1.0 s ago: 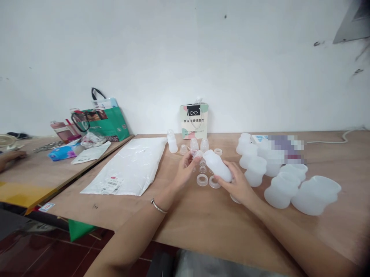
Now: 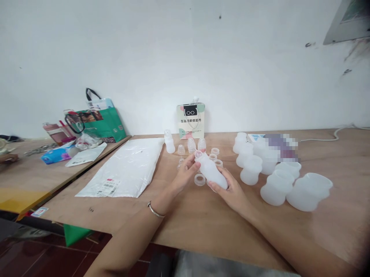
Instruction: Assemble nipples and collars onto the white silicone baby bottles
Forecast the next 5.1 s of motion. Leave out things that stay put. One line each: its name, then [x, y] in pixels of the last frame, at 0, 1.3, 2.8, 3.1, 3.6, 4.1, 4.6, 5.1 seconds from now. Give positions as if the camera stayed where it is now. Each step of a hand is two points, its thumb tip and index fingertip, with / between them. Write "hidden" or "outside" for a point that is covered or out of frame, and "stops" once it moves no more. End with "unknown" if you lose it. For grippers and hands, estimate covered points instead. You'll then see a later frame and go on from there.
white silicone baby bottle: [213, 172] [217, 175] [209, 176] [206, 180] [207, 179] [208, 180] [211, 179] [213, 180]
clear collar with nipple: [199, 156] [208, 156] [205, 157] [201, 161] [203, 159] [202, 162] [204, 159] [205, 159]
clear dome cap: [181, 149] [181, 149] hidden hidden [182, 137] [198, 151] [201, 151] [203, 152]
right hand: [210, 182]/[212, 167] [215, 182]/[211, 170] [211, 181]/[204, 172] [207, 187]/[201, 173] [208, 186]/[203, 172] [208, 184]/[202, 174] [213, 181]/[206, 172] [213, 180]/[207, 172]

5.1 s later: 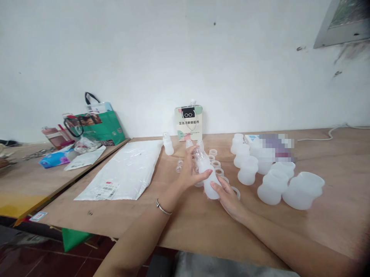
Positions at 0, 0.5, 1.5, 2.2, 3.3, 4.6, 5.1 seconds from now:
white silicone baby bottle: [210, 181] [212, 182] [164, 145] [162, 151] stops
clear collar with nipple: [202, 161] [204, 161] [161, 140] [161, 144] stops
clear dome cap: [200, 154] [202, 155] [159, 137] [160, 140] stops
translucent collar ring: [196, 181] [196, 181] [196, 181] [196, 181] [209, 173] [205, 167] [206, 166]
clear silicone nipple: hidden hidden [179, 168] [179, 168] [179, 168] [191, 165] [202, 165]
left hand: [210, 172]/[198, 147] [215, 174]/[202, 148] [174, 149]/[165, 143] [168, 151]/[156, 146] [179, 170]/[179, 163] [199, 160]/[202, 156] [205, 174]/[209, 169]
right hand: [210, 181]/[205, 173] [207, 186]/[206, 175] [206, 185]/[210, 172] [215, 179]/[214, 173] [213, 170]/[207, 171] [210, 165]/[205, 164] [212, 165]/[206, 165]

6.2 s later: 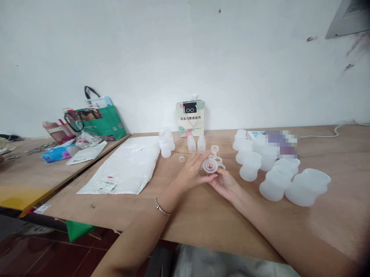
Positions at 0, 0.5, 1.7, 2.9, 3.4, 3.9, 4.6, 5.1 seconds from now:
white silicone baby bottle: [306, 188] [306, 188] [306, 188] [306, 188] [252, 173] [210, 162] [215, 163] [211, 168]
translucent collar ring: [210, 165] [210, 168] [209, 162] [202, 160] [202, 157] [191, 152] [198, 153] [201, 153]
clear silicone nipple: [210, 165] [210, 167] [209, 159] [202, 157] [202, 155] [190, 150] [196, 151] [198, 149]
left hand: [215, 175]/[212, 153] [217, 174]/[212, 161] [211, 170]/[208, 157] [206, 164]/[206, 152] [205, 162]/[204, 152] [193, 152]/[194, 151] [201, 154]/[201, 153] [201, 154]/[202, 151]
right hand: [210, 167]/[211, 162] [209, 165]/[210, 162] [218, 159]/[218, 160] unknown

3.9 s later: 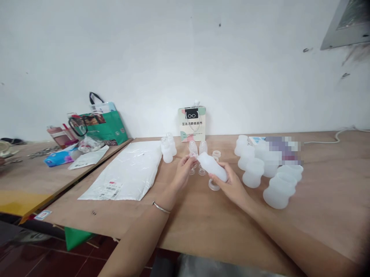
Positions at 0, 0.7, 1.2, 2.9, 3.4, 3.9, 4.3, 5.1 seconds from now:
white silicone baby bottle: [213, 168] [218, 169] [214, 174] [217, 172] [216, 170] [214, 176] [213, 183] [208, 184]
translucent collar ring: [194, 158] [200, 159] [204, 159] [208, 155] [205, 157] [207, 162] [207, 164] [208, 172]
clear silicone nipple: [193, 155] [198, 157] [201, 155] [206, 150] [202, 154] [206, 158] [206, 159] [208, 169]
left hand: [196, 157]/[196, 157] [203, 160]/[203, 158] [203, 160]/[205, 157] [196, 153]/[198, 149] [203, 158]/[204, 154] [212, 165]/[216, 160] [211, 168]/[217, 164] [188, 151]/[189, 148]
right hand: [212, 173]/[214, 164] [216, 177]/[219, 169] [215, 176]/[213, 175] [217, 175]/[214, 168] [213, 177]/[216, 169] [209, 181]/[212, 171] [209, 185]/[207, 180] [203, 191]/[207, 173]

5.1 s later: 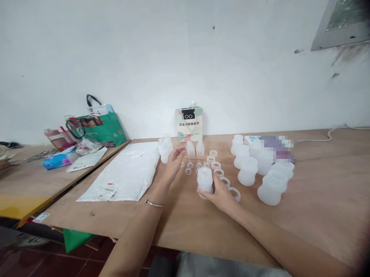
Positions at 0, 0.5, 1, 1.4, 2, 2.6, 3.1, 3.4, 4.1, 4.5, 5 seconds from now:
white silicone baby bottle: [205, 183] [205, 181] [205, 181] [206, 182] [204, 182] [159, 162] stops
translucent collar ring: [204, 172] [204, 171] [205, 172] [205, 172] [202, 172] [158, 154] stops
clear silicone nipple: [204, 168] [204, 167] [205, 168] [205, 167] [202, 167] [158, 150] hidden hidden hidden hidden hidden
clear dome cap: [190, 145] [189, 142] [204, 159] [206, 166] [202, 167] [157, 149] stops
translucent collar ring: hidden hidden hidden hidden hidden [209, 182] [210, 179] [210, 178] [206, 172] stops
clear silicone nipple: [188, 170] [188, 170] [188, 170] [188, 170] [188, 170] [188, 170] [188, 170] [188, 169] [182, 161] [181, 164] [201, 173]
left hand: [185, 151]/[186, 149] [193, 142]/[189, 141] [204, 163]/[204, 154] [208, 172]/[209, 165] [208, 183]/[205, 166] [164, 159]/[158, 153] [179, 160]/[175, 152] [192, 170]/[191, 165] [187, 166]/[193, 160] [188, 163]/[189, 159] [205, 183]/[207, 175]
right hand: [199, 191]/[204, 172] [200, 189]/[204, 172] [200, 189]/[204, 173] [200, 188]/[203, 172] [200, 191]/[203, 176] [199, 194]/[203, 182] [211, 178]/[209, 178] [213, 183]/[211, 181] [211, 173]/[206, 170] stops

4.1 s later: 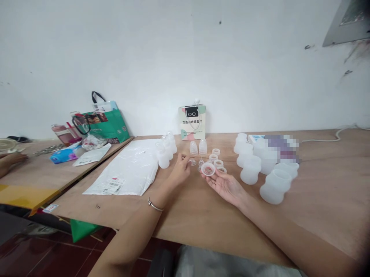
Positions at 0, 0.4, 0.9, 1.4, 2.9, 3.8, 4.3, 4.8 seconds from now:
white silicone baby bottle: [275, 187] [275, 187] [275, 187] [275, 187] [275, 187] [275, 187] [275, 187] [239, 178]
translucent collar ring: [208, 169] [208, 171] [209, 171] [209, 173] [208, 178] [201, 169] [200, 167] [199, 166]
clear silicone nipple: [184, 158] [184, 160] [204, 170] [208, 172] [207, 177] [201, 165] [200, 163] [199, 162]
left hand: [190, 163]/[195, 157] [191, 160]/[192, 156] [208, 179]/[210, 172] [211, 181]/[209, 173] [216, 183]/[207, 172] [205, 173]/[204, 169] [204, 171]/[202, 166] [203, 170]/[201, 165]
right hand: [213, 170]/[209, 167] [214, 169]/[208, 167] [215, 168]/[208, 166] [211, 173]/[208, 170] [208, 179]/[208, 174] [210, 174]/[207, 167] [275, 180]/[307, 179] unknown

